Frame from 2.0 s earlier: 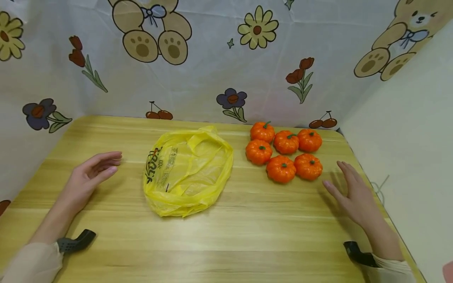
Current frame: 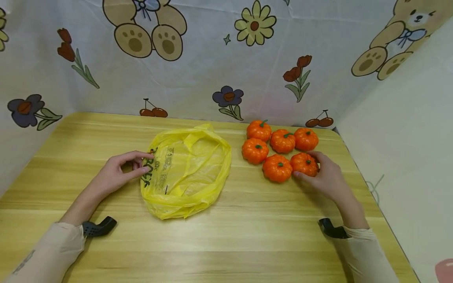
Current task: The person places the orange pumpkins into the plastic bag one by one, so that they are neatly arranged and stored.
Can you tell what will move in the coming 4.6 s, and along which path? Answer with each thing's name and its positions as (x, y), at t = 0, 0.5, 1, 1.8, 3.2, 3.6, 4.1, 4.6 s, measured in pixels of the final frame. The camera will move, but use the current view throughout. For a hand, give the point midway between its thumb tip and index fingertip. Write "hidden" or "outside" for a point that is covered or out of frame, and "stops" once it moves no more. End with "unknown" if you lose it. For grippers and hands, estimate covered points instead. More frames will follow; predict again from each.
small orange pumpkin: (304, 166) (308, 160) (295, 146) (240, 135) (169, 140) (169, 149) stops
right hand: (304, 163) (310, 157) (297, 143) (242, 132) (169, 139) (169, 147) (169, 143) (182, 137)

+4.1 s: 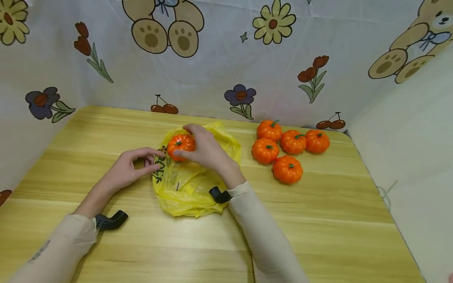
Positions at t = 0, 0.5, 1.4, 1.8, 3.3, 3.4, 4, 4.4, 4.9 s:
small orange pumpkin: (287, 170) (287, 170) (287, 170) (287, 170) (291, 171) (291, 171) (292, 170) (290, 165) (274, 159)
right hand: (181, 140) (195, 134) (245, 137) (278, 142) (287, 166) (287, 167) (290, 166) (289, 161) (273, 153)

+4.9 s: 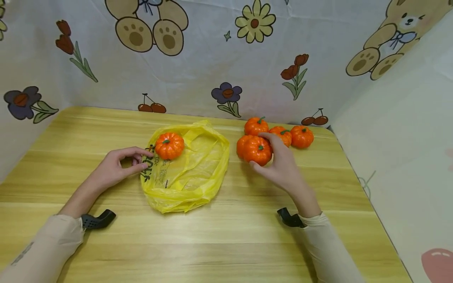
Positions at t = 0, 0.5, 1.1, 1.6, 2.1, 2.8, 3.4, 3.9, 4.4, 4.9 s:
small orange pumpkin: (257, 151) (240, 149) (209, 151) (189, 159) (169, 169) (167, 175) (163, 175) stops
right hand: (258, 148) (241, 146) (210, 149) (189, 159) (168, 168) (166, 174) (167, 174) (170, 171) (190, 155) (234, 137)

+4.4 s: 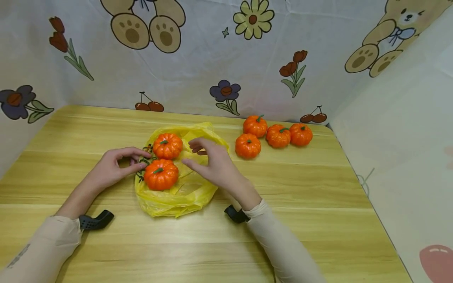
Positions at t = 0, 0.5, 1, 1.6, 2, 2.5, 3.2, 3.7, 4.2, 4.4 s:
small orange pumpkin: (248, 146) (248, 146) (248, 146) (247, 145) (246, 146) (240, 143) (212, 158) (197, 173) (194, 183) (194, 184)
right hand: (188, 154) (232, 136) (251, 134) (248, 142) (247, 144) (240, 141) (211, 157) (196, 172) (192, 183) (192, 184)

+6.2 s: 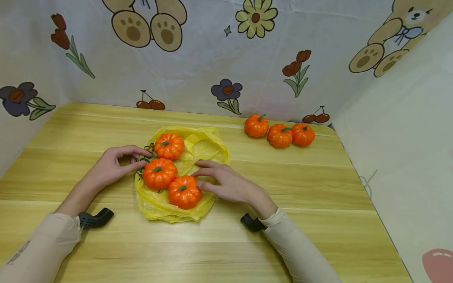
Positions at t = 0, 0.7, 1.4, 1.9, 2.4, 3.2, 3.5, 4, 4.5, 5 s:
small orange pumpkin: (303, 135) (303, 135) (303, 135) (303, 135) (303, 133) (317, 124) (310, 115) (261, 122) (229, 138) (208, 147)
right hand: (196, 182) (214, 155) (275, 122) (298, 123) (308, 129) (321, 121) (312, 111) (264, 121) (232, 136) (210, 146)

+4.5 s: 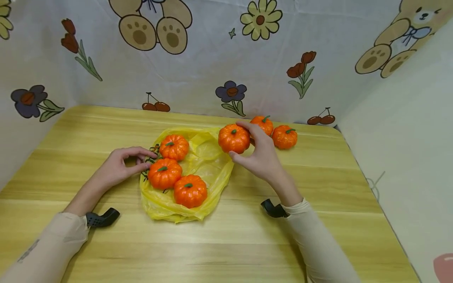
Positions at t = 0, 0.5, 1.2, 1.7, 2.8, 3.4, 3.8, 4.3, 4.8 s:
small orange pumpkin: (234, 139) (212, 148) (195, 159) stops
right hand: (236, 137) (215, 148) (198, 158) (196, 157) (198, 155) (209, 141) (231, 128) (263, 118) (287, 116)

